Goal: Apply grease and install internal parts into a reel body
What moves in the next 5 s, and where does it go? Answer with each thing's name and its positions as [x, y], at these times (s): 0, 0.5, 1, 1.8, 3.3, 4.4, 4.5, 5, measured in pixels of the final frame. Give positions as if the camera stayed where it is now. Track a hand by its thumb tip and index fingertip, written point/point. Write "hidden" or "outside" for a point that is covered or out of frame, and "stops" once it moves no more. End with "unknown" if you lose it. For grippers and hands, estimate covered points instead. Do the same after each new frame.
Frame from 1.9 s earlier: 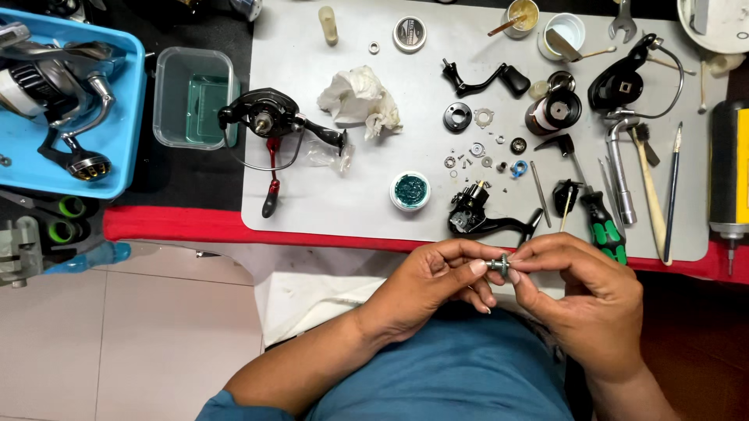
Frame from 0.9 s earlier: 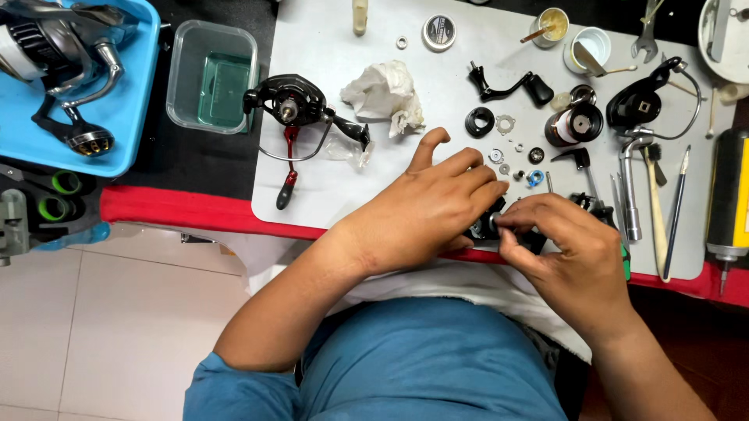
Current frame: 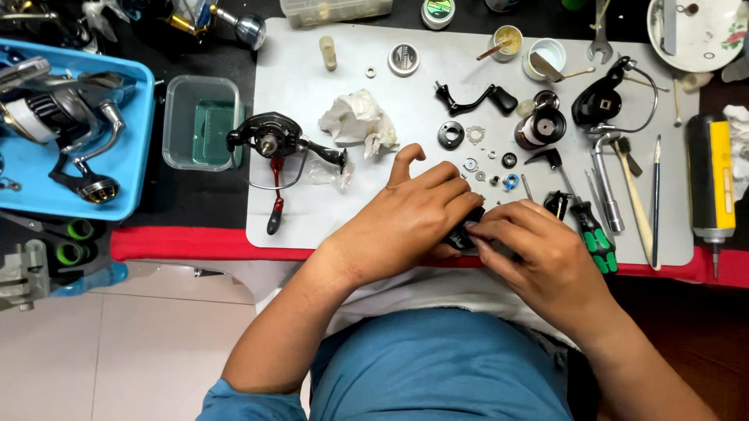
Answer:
black reel body: [463, 233] [537, 233] [535, 209] [535, 199] [510, 215] [416, 149] [415, 146] [434, 171]
round metal drive gear: [510, 235] [545, 242] [527, 217] [528, 205] hidden hidden hidden hidden
left hand: [452, 252]/[463, 211] [526, 266]/[556, 195] [525, 234]/[517, 188] [512, 230]/[514, 182] [509, 229]/[528, 194] [420, 158]/[430, 132] [420, 159]/[428, 132] [445, 178]/[447, 155]
right hand: [473, 244]/[470, 228] [560, 262]/[558, 239] [558, 254]/[570, 228] [558, 246]/[566, 221] [546, 257]/[552, 255] [611, 191]/[617, 190] [610, 193]/[613, 193] [545, 217]/[556, 199]

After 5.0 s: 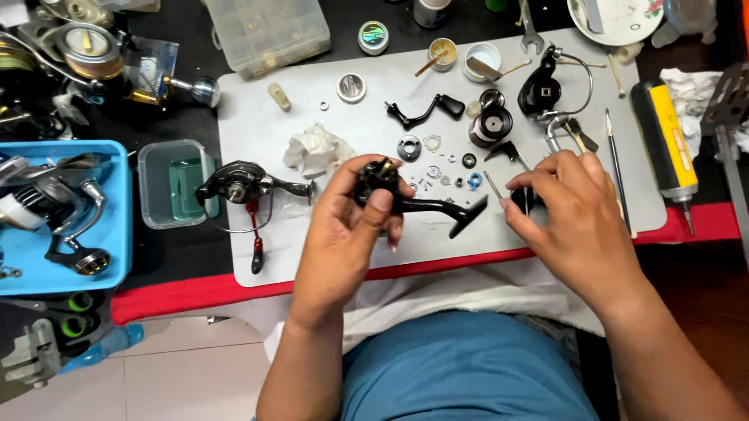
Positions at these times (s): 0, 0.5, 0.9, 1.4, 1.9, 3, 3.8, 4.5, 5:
black reel body: [379, 186] [412, 212] [420, 221] [420, 219] [423, 211] [425, 213] [457, 217] [462, 223] [461, 222]
round metal drive gear: hidden [409, 218] [417, 225] [414, 224] [414, 214] [417, 218] [454, 222] [460, 230] [461, 230]
thin steel main shaft: [494, 188] [489, 176] [522, 215] [478, 234] [511, 209] [546, 206] [528, 193] [513, 202] [509, 204]
left hand: [388, 191]/[390, 168] [431, 220]/[421, 187] [462, 239]/[444, 196] [463, 234]/[439, 201] [463, 222]/[439, 196] [469, 221]/[446, 199] [461, 239]/[467, 188] [442, 232]/[466, 181] [442, 232]/[468, 183]
right hand: [506, 205]/[512, 187] [490, 187]/[504, 188] [521, 195]/[528, 204] [482, 240]/[486, 238] [496, 217]/[500, 207] [571, 197]/[555, 191] [538, 183]/[523, 181] [519, 198]/[503, 196] [516, 202]/[502, 195]

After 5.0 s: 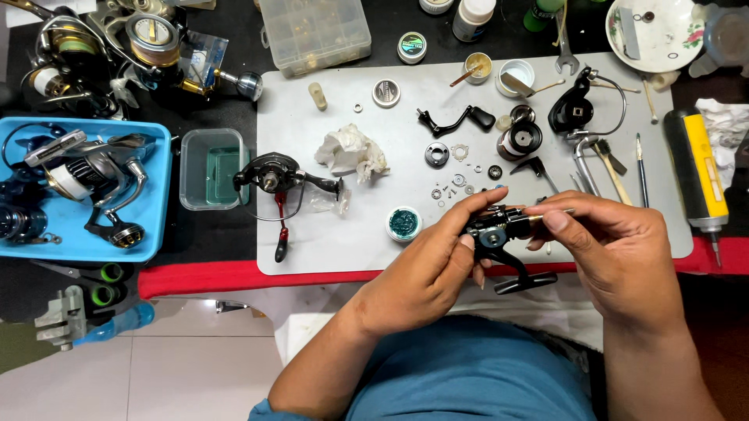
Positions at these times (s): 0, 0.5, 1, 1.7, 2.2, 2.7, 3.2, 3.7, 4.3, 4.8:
black reel body: [493, 229] [497, 228] [441, 192] [389, 175] [399, 185] [440, 211] [444, 211] [442, 209] [438, 208] [449, 218]
round metal drive gear: [491, 237] [493, 234] [439, 199] [389, 180] [401, 191] [447, 214] [451, 218] [450, 212] [443, 210] [453, 225]
thin steel main shaft: [540, 216] [540, 212] [474, 150] [393, 119] [391, 133] [431, 166] [437, 168] [428, 166] [423, 163] [460, 170]
green and black screwdriver: [552, 187] [552, 187] [552, 187] [552, 187] [552, 187] [552, 187] [552, 187] [552, 187] [552, 187] [573, 218]
left hand: [474, 236]/[501, 193] [477, 232]/[504, 184] [425, 204]/[438, 143] [354, 164]/[399, 144] [373, 183]/[407, 151] [411, 198]/[451, 184] [418, 206]/[448, 189] [416, 200]/[451, 184] [415, 194]/[450, 183] [474, 221]/[454, 193]
right hand: [547, 216]/[532, 208] [543, 211]/[528, 202] [600, 190]/[584, 178] [494, 222]/[496, 217] [493, 228]/[501, 222] [454, 239]/[462, 232] [456, 239]/[459, 232] [462, 252]/[452, 233] [568, 209]/[564, 203] [570, 237]/[584, 214]

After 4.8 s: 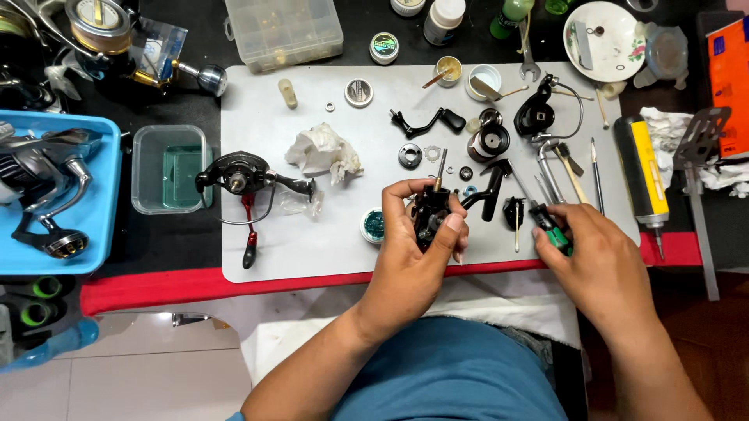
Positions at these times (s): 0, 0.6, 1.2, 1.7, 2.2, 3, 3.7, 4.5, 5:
black reel body: [431, 216] [432, 207] [439, 213] [442, 212] [444, 216] [450, 217] [453, 209] [450, 214] [452, 217]
thin steel main shaft: [441, 167] [449, 162] [457, 165] [460, 164] [463, 166] [467, 173] [469, 171] [464, 176] [466, 181]
green and black screwdriver: [542, 215] [591, 253] [537, 273] [531, 268] [537, 272] [535, 274] [521, 267] [522, 267] [518, 272]
left hand: [456, 218]/[434, 191] [450, 212]/[446, 169] [458, 221]/[449, 172] [459, 222]/[451, 171] [459, 226]/[451, 173] [465, 228]/[455, 177] [466, 223]/[457, 178] [462, 224]/[455, 183] [464, 229]/[458, 186]
right hand: [540, 234]/[551, 211] [612, 285]/[604, 229] [547, 298]/[538, 253] [551, 299]/[531, 261] [554, 301]/[539, 252] [520, 309]/[527, 241] [535, 273]/[516, 274] [530, 287]/[523, 257] [508, 308]/[530, 254]

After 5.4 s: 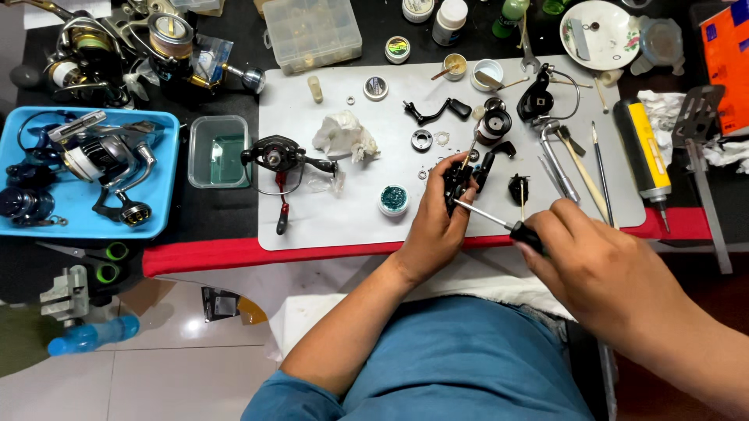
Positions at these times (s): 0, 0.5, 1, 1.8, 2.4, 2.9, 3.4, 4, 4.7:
black reel body: [458, 184] [460, 185] [461, 186] [464, 184] [458, 184] [457, 184] [454, 183] [470, 180] [475, 189]
thin steel main shaft: [469, 151] [475, 150] [477, 151] [480, 150] [474, 151] [470, 153] [469, 145] [478, 149] [486, 153]
green and black screwdriver: [522, 233] [529, 235] [535, 234] [529, 237] [527, 240] [524, 240] [616, 234] [566, 186] [564, 206]
left hand: [470, 192]/[465, 157] [473, 194]/[466, 158] [475, 194]/[469, 158] [476, 194]/[472, 156] [474, 193]/[468, 161] [472, 191]/[465, 160] [470, 190]/[464, 157] [481, 193]/[487, 150] [477, 204]/[491, 163]
right hand: [524, 252]/[538, 232] [520, 245]/[521, 208] [519, 247]/[543, 242] [511, 249]/[521, 237] [518, 253]/[528, 249] [514, 252]/[527, 247] [581, 252]/[598, 227] [545, 195]/[560, 186] [568, 174]/[566, 166]

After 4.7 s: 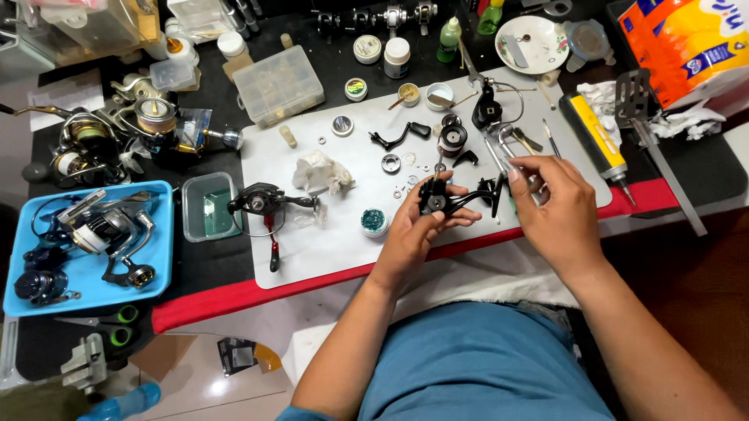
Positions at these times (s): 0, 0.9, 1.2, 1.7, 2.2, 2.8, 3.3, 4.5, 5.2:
black reel body: [437, 199] [447, 196] [450, 198] [456, 199] [458, 199] [459, 200] [459, 200] [443, 192] [401, 281]
round metal drive gear: [437, 203] [448, 199] [453, 199] [458, 200] [459, 200] [460, 201] [460, 201] [445, 193] [404, 282]
thin steel main shaft: [439, 166] [448, 162] [450, 162] [455, 162] [455, 163] [455, 163] [456, 164] [433, 156] [387, 247]
left hand: [440, 212]/[447, 174] [428, 195]/[453, 170] [433, 193]/[453, 174] [438, 195]/[455, 177] [441, 196]/[455, 177] [441, 197]/[457, 179] [443, 198]/[458, 180] [428, 193]/[439, 175] [387, 284]/[399, 267]
right hand: [514, 170]/[511, 164] [497, 165]/[493, 162] [504, 162]/[498, 161] [509, 162]/[502, 159] [508, 161]/[502, 159] [510, 160]/[504, 158] [510, 161]/[503, 159] [504, 204]/[510, 192] [439, 202]/[436, 195]

